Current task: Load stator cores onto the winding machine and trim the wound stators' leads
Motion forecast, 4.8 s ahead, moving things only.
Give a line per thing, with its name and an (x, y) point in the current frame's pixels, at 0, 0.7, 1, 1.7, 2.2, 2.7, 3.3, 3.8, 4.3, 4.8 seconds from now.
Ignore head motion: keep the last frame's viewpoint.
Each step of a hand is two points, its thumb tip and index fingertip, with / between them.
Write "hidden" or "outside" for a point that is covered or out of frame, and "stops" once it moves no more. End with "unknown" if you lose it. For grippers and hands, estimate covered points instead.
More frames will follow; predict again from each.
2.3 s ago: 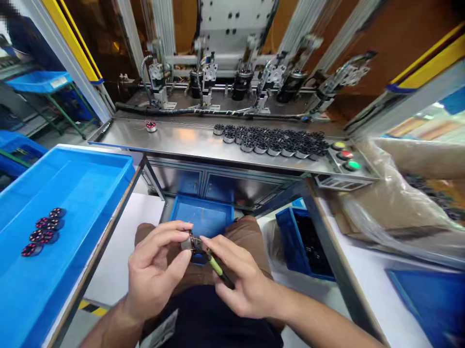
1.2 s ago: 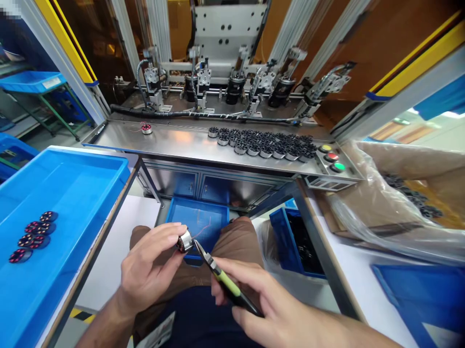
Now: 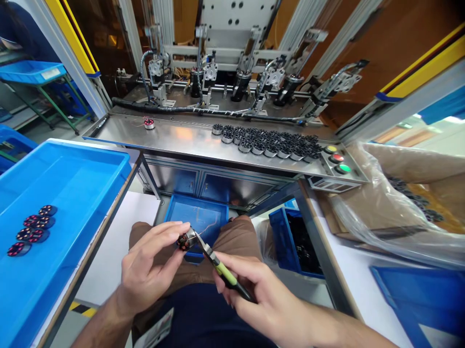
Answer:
wound stator with red coils: (187, 240) (94, 257) (27, 274) (31, 265) hidden hidden hidden hidden hidden hidden
wound stator with red coils: (149, 123) (149, 123) (149, 123) (149, 123) (149, 123) (149, 123) (139, 151) (190, 240) (191, 241) (190, 230)
green and black cutting pliers: (222, 270) (192, 152) (175, 139) (176, 143) (170, 138) (169, 132) (166, 126) (180, 133) stops
left hand: (178, 252)/(178, 234) (94, 260)/(92, 244) (44, 268)/(36, 254) (44, 264)/(40, 253) (96, 156)/(87, 143) (138, 131)/(133, 115) (147, 160)/(129, 136) (190, 254)/(167, 222) (191, 248)/(174, 224) (192, 243)/(181, 204)
right hand: (232, 299)/(222, 296) (194, 167)/(183, 144) (173, 147)/(175, 136) (174, 147)/(177, 143) (171, 144)/(172, 138) (169, 138)/(171, 133) (164, 134)/(165, 127) (208, 251)/(216, 254) (196, 290)/(192, 271) (219, 270)/(212, 258)

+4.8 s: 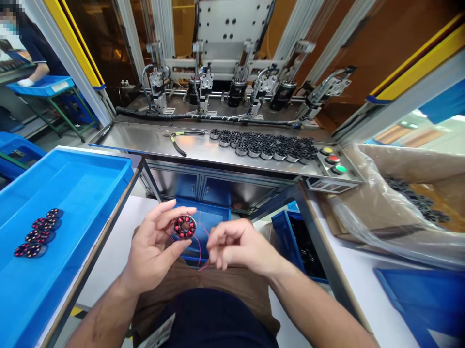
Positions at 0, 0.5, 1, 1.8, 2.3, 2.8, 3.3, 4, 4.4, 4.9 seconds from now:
wound stator with red coils: (185, 227) (189, 239) (197, 240) (198, 245) (196, 245) (191, 243) (194, 248) (195, 249) (204, 259) (203, 253)
left hand: (188, 241)/(176, 203) (196, 257)/(182, 212) (197, 253)/(190, 220) (203, 255)/(199, 229) (200, 254)/(201, 232) (199, 254)/(195, 231) (200, 257)/(200, 233) (203, 258)/(202, 233) (214, 276)/(215, 246) (218, 266)/(209, 237)
right hand: (211, 264)/(207, 255) (209, 263)/(219, 270) (207, 243)/(217, 246) (209, 250)/(215, 248) (207, 246)/(213, 237) (211, 249)/(213, 250) (218, 247)/(217, 254) (218, 265)/(212, 264) (216, 296)/(208, 274) (229, 264)/(225, 258)

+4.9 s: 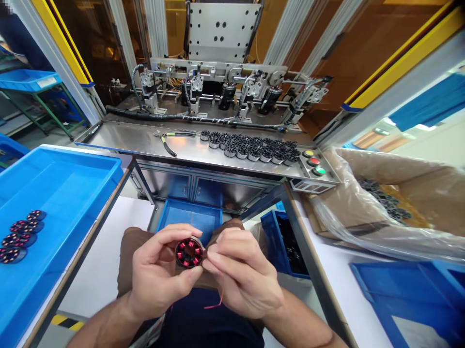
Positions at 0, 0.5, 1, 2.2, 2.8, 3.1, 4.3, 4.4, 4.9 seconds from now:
wound stator with red coils: (189, 253) (188, 244) (192, 233) (196, 242) (193, 249) (196, 248) (193, 231) (192, 241) (192, 234)
left hand: (202, 265)/(193, 237) (202, 272)/(188, 220) (171, 243)/(192, 226) (194, 257)/(188, 227) (182, 250)/(191, 235) (192, 247)/(202, 247) (189, 253)/(188, 227) (176, 247)/(180, 221) (192, 252)/(187, 227)
right hand: (212, 263)/(206, 257) (208, 246)/(202, 253) (209, 234)/(207, 244) (205, 230)/(207, 245) (207, 246)/(203, 252) (215, 261)/(209, 254) (213, 234)/(208, 243) (211, 235)/(207, 244) (211, 230)/(208, 239)

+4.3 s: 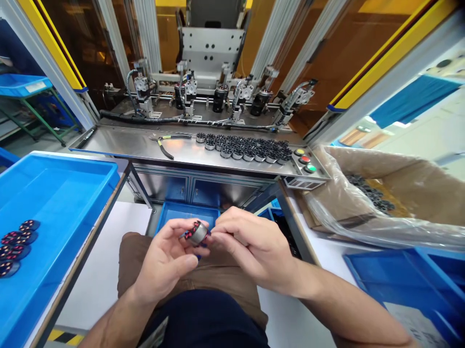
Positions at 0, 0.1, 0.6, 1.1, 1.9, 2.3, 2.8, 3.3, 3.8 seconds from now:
wound stator with red coils: (196, 233) (195, 242) (195, 236) (199, 238) (195, 223) (200, 232) (197, 239) (195, 239) (197, 251)
left hand: (193, 255)/(191, 229) (180, 250)/(183, 223) (196, 254)/(190, 229) (192, 237)/(208, 236) (198, 240)/(187, 225) (200, 252)/(190, 229) (201, 251)/(200, 224) (197, 252)/(197, 226) (192, 260)/(204, 242)
right hand: (216, 234)/(211, 244) (214, 236)/(210, 245) (214, 231)/(211, 240) (213, 232)/(212, 239) (203, 239)/(208, 255) (213, 235)/(194, 244) (207, 263)/(206, 234) (227, 233)/(222, 239) (219, 235)/(224, 237)

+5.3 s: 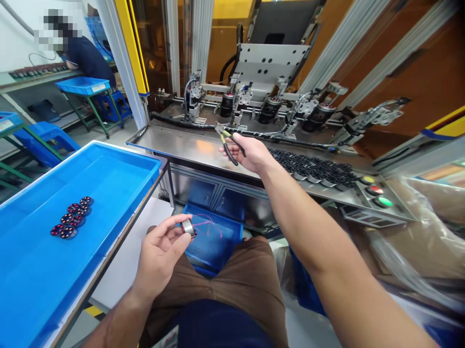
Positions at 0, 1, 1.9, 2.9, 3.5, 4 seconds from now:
wound stator with red coils: (188, 227) (221, 239) (224, 249) stops
green and black cutting pliers: (228, 142) (256, 279) (254, 276) (268, 274) (269, 292) (262, 287)
left hand: (188, 235)/(188, 217) (228, 249)/(224, 225) (219, 252)/(228, 242) (215, 259)/(220, 237) (212, 255)/(226, 245) (211, 256)/(223, 244)
right hand: (230, 136)/(220, 145) (244, 294)/(238, 258) (249, 293)/(239, 256) (261, 297)/(248, 254) (279, 338)/(263, 273) (266, 326)/(246, 268)

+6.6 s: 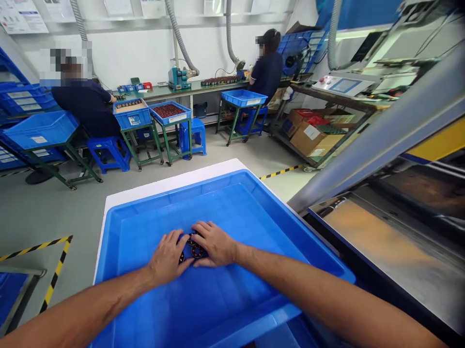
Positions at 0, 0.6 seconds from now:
right hand: (193, 267)/(191, 239) (204, 254)/(199, 236)

